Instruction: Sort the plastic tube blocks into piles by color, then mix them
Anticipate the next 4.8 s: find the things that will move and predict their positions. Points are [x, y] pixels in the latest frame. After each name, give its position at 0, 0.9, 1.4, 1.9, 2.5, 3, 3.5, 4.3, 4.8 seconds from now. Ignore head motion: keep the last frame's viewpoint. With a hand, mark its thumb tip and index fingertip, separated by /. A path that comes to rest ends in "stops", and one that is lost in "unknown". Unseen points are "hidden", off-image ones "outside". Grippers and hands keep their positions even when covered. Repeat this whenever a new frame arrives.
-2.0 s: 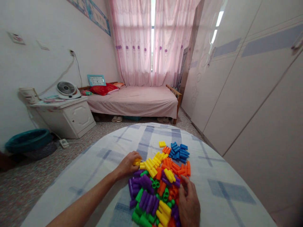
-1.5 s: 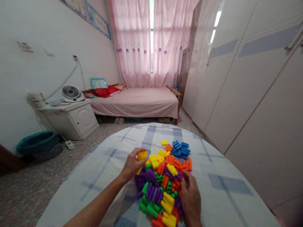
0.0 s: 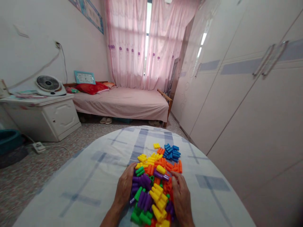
pile of colorful plastic tube blocks: [155, 184] [155, 181] [153, 180] [153, 183] [152, 191] [154, 197] [151, 199] [150, 210] [152, 206]
left hand: [132, 171]/[138, 164] [133, 168]/[137, 164] [133, 168]/[138, 163] [133, 167]/[137, 163] [133, 167]/[137, 162] [134, 168]/[137, 166] [146, 175]/[140, 168] outside/[126, 198] [149, 224]/[143, 185]
right hand: [175, 176]/[171, 172] [163, 151]/[162, 153] [155, 166]/[150, 162] [150, 150]/[151, 147] [158, 173]/[154, 167] [176, 175]/[172, 170] unknown

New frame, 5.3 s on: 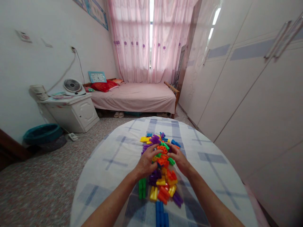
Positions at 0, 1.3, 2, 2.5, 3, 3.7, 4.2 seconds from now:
pile of colorful plastic tube blocks: [160, 165] [162, 155] [161, 157] [162, 159] [160, 159] [161, 164] [158, 161]
left hand: [155, 162]/[164, 152] [160, 159]/[157, 147] [149, 139]/[147, 136] [159, 145]/[161, 140] [151, 133]/[152, 132] [161, 136]/[164, 135] [127, 156]/[126, 153]
right hand: [167, 153]/[164, 143] [163, 153]/[162, 149] [176, 142]/[178, 141] [166, 144]/[165, 139] [167, 131]/[166, 131] [162, 139]/[159, 138] [158, 133]/[158, 129]

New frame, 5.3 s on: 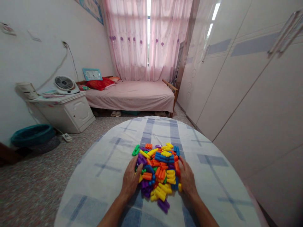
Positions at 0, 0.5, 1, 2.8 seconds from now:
pile of colorful plastic tube blocks: [158, 170] [155, 171] [154, 170] [153, 155]
left hand: [140, 165]/[138, 156] [143, 157]/[146, 150] [151, 204]/[144, 172] [137, 152]/[137, 148]
right hand: [179, 164]/[178, 158] [154, 168]/[150, 158] [155, 208]/[164, 180] unknown

